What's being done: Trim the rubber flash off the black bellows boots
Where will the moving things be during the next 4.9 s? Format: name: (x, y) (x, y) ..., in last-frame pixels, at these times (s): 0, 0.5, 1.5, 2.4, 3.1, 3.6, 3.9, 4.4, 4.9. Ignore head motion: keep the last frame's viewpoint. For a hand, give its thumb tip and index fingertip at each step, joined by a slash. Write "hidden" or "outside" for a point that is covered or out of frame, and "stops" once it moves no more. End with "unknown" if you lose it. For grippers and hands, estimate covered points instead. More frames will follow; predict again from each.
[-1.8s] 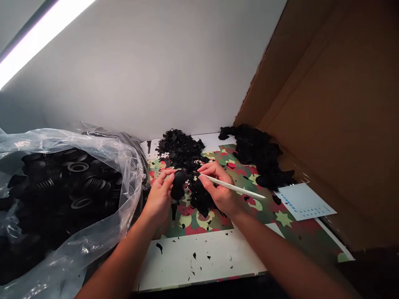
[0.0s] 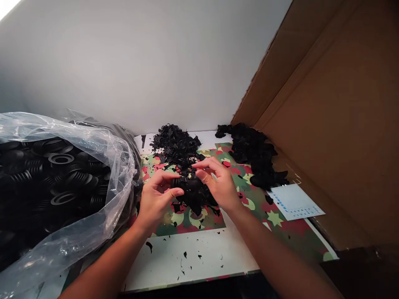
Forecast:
white stick-shaped trimming tool: (198, 206) (193, 208) (221, 165) (216, 177) (228, 208) (225, 209) (217, 219) (219, 173) (218, 173)
left hand: (187, 187)/(180, 180) (188, 191)/(182, 189) (182, 185)/(174, 175) (184, 189)/(176, 182) (184, 191)/(180, 188) (185, 192)/(181, 189) (185, 190)/(180, 187) (185, 190)/(181, 180) (186, 191)/(180, 183)
right hand: (194, 169)/(193, 171) (188, 183)/(190, 192) (194, 166)/(198, 175) (198, 175)/(188, 181) (189, 195)/(189, 198) (189, 195)/(187, 199) (188, 191)/(182, 199) (197, 172)/(196, 179) (187, 178)/(194, 192)

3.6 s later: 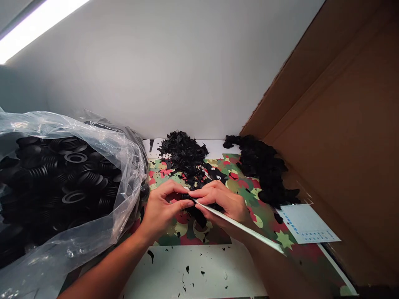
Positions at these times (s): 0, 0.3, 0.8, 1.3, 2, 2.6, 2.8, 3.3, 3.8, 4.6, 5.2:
white stick-shaped trimming tool: (237, 224) (228, 234) (231, 185) (231, 184) (227, 186) (214, 203) (215, 193) (207, 182) (204, 179) (235, 211) (233, 214)
black rubber bellows boot: (186, 199) (188, 197) (191, 193) (191, 195) (193, 188) (192, 196) (187, 198) (192, 200) (186, 199) stops
left hand: (194, 200)/(190, 197) (194, 199)/(189, 195) (195, 199)/(191, 188) (196, 200)/(190, 191) (191, 198)/(187, 178) (197, 201)/(191, 196) (198, 201)/(190, 200) (197, 200)/(190, 209) (195, 200)/(188, 202) stops
right hand: (199, 204)/(196, 208) (198, 201)/(191, 208) (208, 181)/(205, 188) (199, 187)/(204, 202) (196, 187)/(198, 200) (193, 195)/(189, 190) (191, 194)/(189, 196) (195, 189)/(198, 197) (198, 180)/(199, 184) (198, 199)/(200, 207) (198, 200)/(200, 210)

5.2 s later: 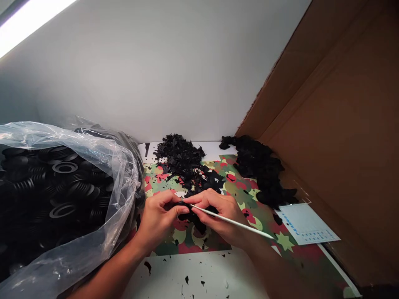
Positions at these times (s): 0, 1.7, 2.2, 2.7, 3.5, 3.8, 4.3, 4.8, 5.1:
white stick-shaped trimming tool: (231, 221) (237, 182) (222, 181) (210, 184) (208, 184) (206, 186) (193, 195) (198, 179) (206, 172)
black rubber bellows boot: (184, 208) (181, 198) (100, 218) (93, 233) hidden hidden hidden hidden hidden
black rubber bellows boot: hidden hidden hidden hidden (182, 196) (185, 196) (182, 206) (190, 204) (193, 201)
left hand: (187, 206)/(183, 211) (185, 209)/(183, 194) (87, 219)/(93, 195) (69, 242)/(94, 211) (188, 200)/(182, 191) (190, 200)/(188, 188) (194, 209)/(192, 203) (191, 203)/(192, 205) (194, 204)/(195, 206)
right hand: (195, 208)/(197, 218) (219, 175)/(215, 200) (207, 182)/(207, 186) (206, 195)/(205, 190) (194, 195)/(194, 200) (186, 197)/(185, 194) (188, 197)/(186, 205) (200, 198)/(198, 199) (203, 191)/(201, 191)

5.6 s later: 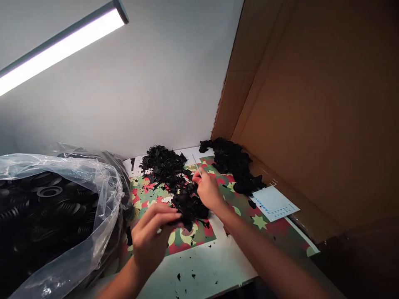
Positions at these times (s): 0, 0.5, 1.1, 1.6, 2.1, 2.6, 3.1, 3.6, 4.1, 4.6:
white stick-shaped trimming tool: (197, 166) (178, 193) (192, 180) (182, 213) (205, 206) (203, 218) (191, 238) (199, 186) (200, 193) (187, 221)
black rubber bellows boot: (175, 219) (165, 206) (166, 209) (167, 208) (168, 206) (166, 210) (163, 209) (163, 204) (167, 203) (167, 197)
left hand: (176, 215)/(178, 217) (171, 205)/(172, 206) (172, 208)/(169, 206) (169, 207)/(170, 206) (167, 208)/(169, 208) (167, 209)/(168, 210) (166, 208)/(166, 208) (169, 206)/(164, 200) (170, 204)/(167, 198) (168, 201)/(166, 189)
right hand: (191, 182)/(192, 184) (168, 203)/(167, 205) (183, 183)/(184, 187) (175, 201)/(168, 205) (174, 204)/(175, 206) (173, 212)/(172, 217) (171, 209)/(164, 216) (181, 194)/(178, 199) (173, 199)/(176, 207) (171, 202)/(170, 209)

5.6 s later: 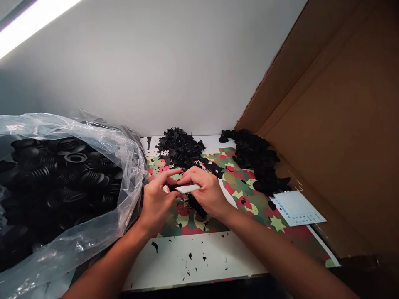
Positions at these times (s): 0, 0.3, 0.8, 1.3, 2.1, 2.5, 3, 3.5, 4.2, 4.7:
white stick-shaped trimming tool: (188, 189) (211, 167) (201, 157) (210, 169) (184, 218) (179, 211) (234, 166) (232, 202) (228, 205) (227, 202)
black rubber bellows boot: (176, 188) (182, 189) (191, 198) (185, 185) (180, 195) (180, 195) (180, 187) (182, 181) (185, 184) (186, 183)
left hand: (183, 190)/(181, 172) (189, 193)/(185, 178) (199, 198)/(194, 191) (191, 189)/(184, 175) (183, 190)/(185, 190) (184, 192)/(186, 192) (188, 189)/(183, 182) (184, 184)/(178, 178) (189, 188)/(181, 184) (189, 187)/(180, 187)
right hand: (185, 186)/(179, 190) (185, 182)/(190, 186) (200, 171)/(202, 175) (195, 171)/(191, 178) (190, 188)/(182, 190) (193, 184)/(191, 194) (214, 162)/(204, 178) (194, 184)/(197, 189) (191, 188)/(193, 193) (195, 179)/(193, 186)

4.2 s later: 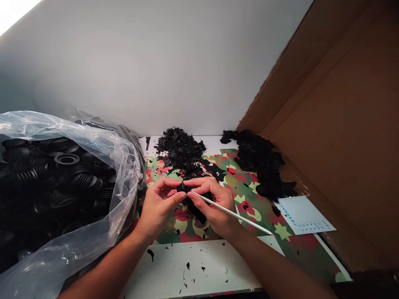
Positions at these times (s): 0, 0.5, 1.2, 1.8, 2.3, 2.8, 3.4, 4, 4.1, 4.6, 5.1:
white stick-shaped trimming tool: (229, 213) (229, 209) (242, 180) (209, 185) (219, 174) (196, 187) (214, 173) (183, 196) (185, 202) (194, 216) (185, 198)
black rubber bellows boot: (183, 189) (184, 187) (186, 190) (185, 189) (191, 193) hidden hidden hidden hidden hidden hidden
black rubber bellows boot: hidden hidden hidden hidden hidden hidden (200, 196) (189, 195) (187, 195) (185, 192) (177, 195)
left hand: (187, 193)/(179, 187) (187, 192)/(178, 191) (184, 189)/(183, 186) (189, 196)/(179, 177) (189, 200)/(191, 189) unknown
right hand: (189, 192)/(192, 198) (195, 183)/(192, 191) (213, 165)/(214, 169) (187, 185)/(194, 197) (203, 171)/(203, 188) (202, 203)/(199, 195) (201, 174)/(200, 184) (192, 188)/(191, 195) (193, 189)/(192, 197) (196, 192)/(194, 199) (191, 183)/(190, 189)

